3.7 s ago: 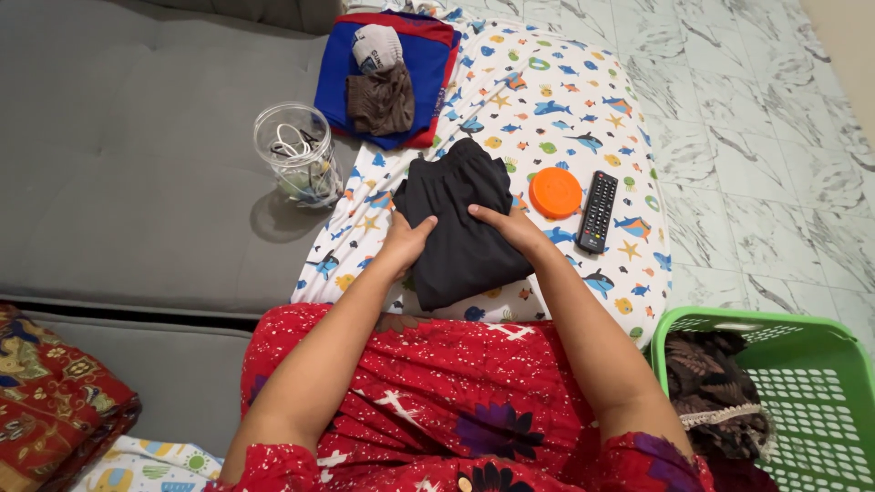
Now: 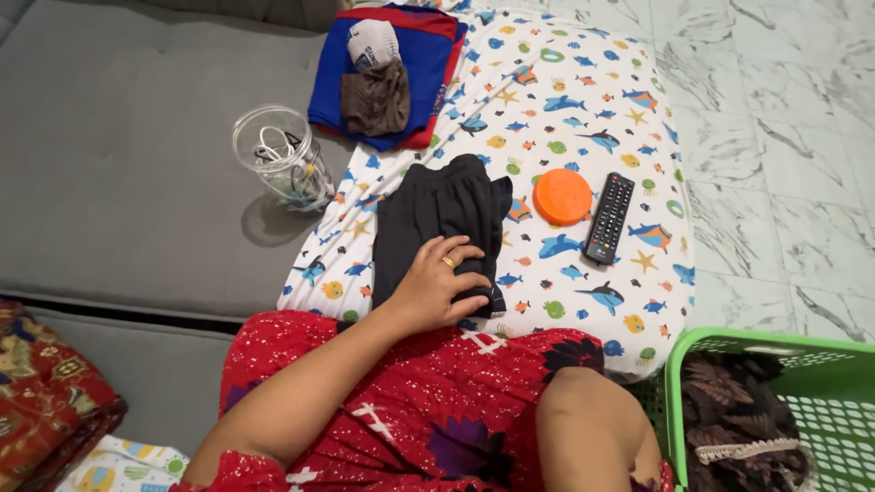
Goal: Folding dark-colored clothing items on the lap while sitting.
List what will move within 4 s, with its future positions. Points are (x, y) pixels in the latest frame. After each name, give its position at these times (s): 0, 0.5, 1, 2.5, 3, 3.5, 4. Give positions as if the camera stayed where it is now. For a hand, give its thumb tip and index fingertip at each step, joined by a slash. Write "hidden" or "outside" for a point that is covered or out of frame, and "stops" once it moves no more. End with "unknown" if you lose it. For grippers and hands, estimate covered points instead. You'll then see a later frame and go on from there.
left hand: (482, 303)/(481, 287) (485, 304)/(486, 282) (486, 303)/(485, 286) (433, 220)/(446, 232) stops

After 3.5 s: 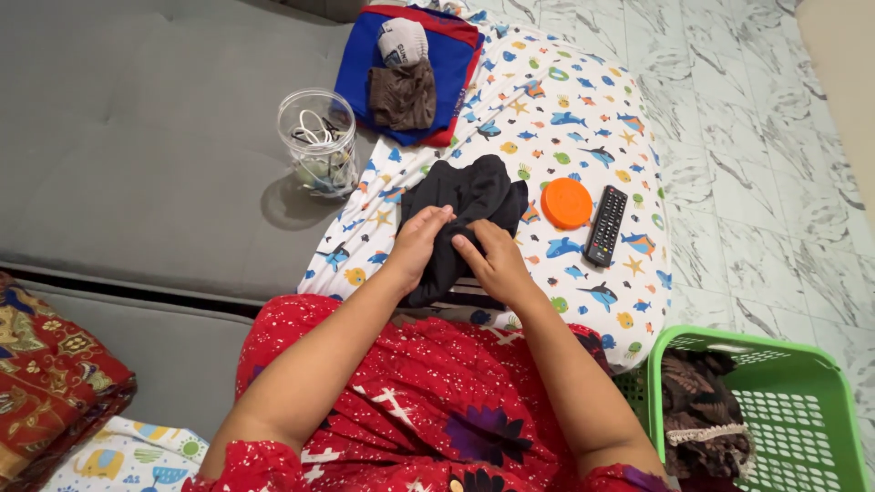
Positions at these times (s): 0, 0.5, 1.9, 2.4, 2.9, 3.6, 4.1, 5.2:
left hand: (443, 210)/(452, 220) (444, 210)/(454, 219) (454, 213)/(459, 222) (454, 214)/(458, 222) (454, 215)/(458, 223) (458, 223)/(460, 230) stops
right hand: (456, 241)/(464, 236) (453, 247)/(467, 241) (444, 257)/(461, 245) (450, 256)/(468, 255) (464, 244)/(476, 257) (507, 204)/(502, 220) (476, 225)/(503, 207) (474, 225)/(499, 234)

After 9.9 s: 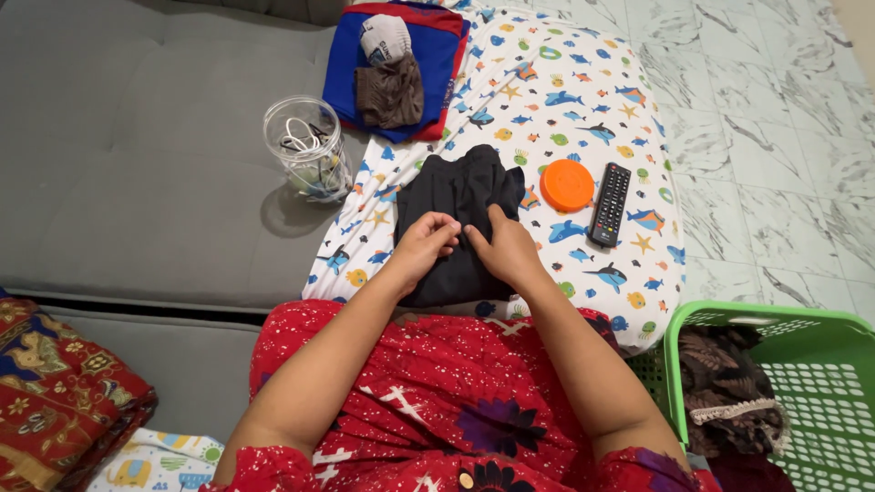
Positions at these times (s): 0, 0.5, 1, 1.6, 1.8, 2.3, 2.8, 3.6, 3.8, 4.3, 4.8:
black folded shorts: (458, 220) (458, 220) (458, 220) (458, 220) (458, 220) (458, 220) (458, 220) (485, 222) (503, 193) (459, 204) (446, 199)
navy garment with white stripes: hidden hidden hidden hidden hidden hidden hidden (436, 296) (436, 296) (457, 299) (441, 298)
left hand: (455, 226)/(456, 227) (455, 225)/(457, 227) (455, 226)/(457, 228) (455, 227)/(457, 229) (455, 227)/(456, 229) (456, 227)/(457, 229) (418, 219)/(398, 202) (395, 235)/(372, 226) (405, 240)/(375, 233) (416, 247)/(424, 245) (420, 240)/(424, 227)
right hand: (468, 229)/(492, 223) (467, 230)/(491, 228) (470, 230)/(492, 210) (468, 231)/(494, 224) (467, 232)/(494, 232) (469, 237)/(496, 240) (433, 314)/(421, 265) (500, 209)/(490, 211) (507, 204)/(505, 177) (448, 262)/(426, 218) (467, 241)/(432, 210)

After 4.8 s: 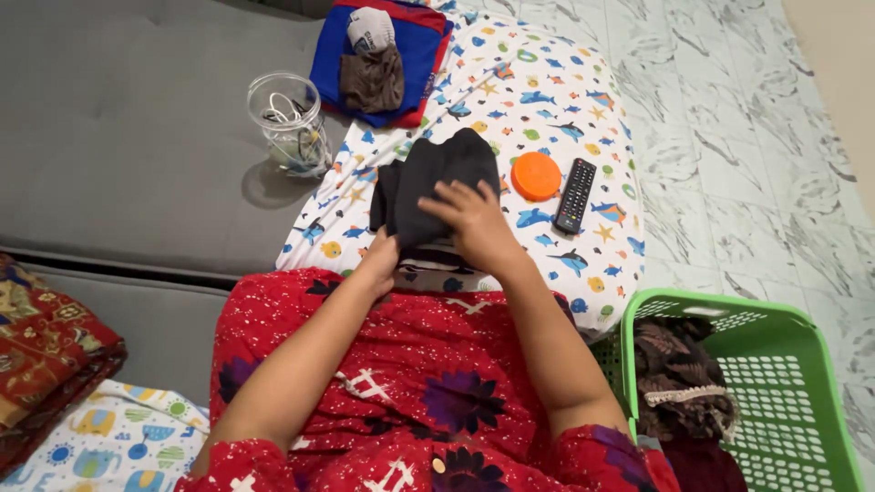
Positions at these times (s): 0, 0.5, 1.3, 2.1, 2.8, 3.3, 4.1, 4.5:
navy garment with white stripes: (431, 254) (408, 246) (384, 235) (387, 233) (390, 240) (392, 246) (379, 236) (382, 234)
left hand: (414, 228)/(418, 217) (412, 225)/(427, 229) (400, 224)/(405, 222) (416, 226)/(410, 223) (409, 216)/(401, 220) (409, 226)/(416, 227) (406, 223)/(414, 237) (403, 221)/(407, 235)
right hand: (457, 227)/(427, 196) (450, 243)/(430, 198) (443, 238)/(452, 183) (473, 203)/(482, 199) (465, 212)/(478, 181) (448, 230)/(484, 180) (421, 252)/(420, 201) (415, 251)/(420, 202)

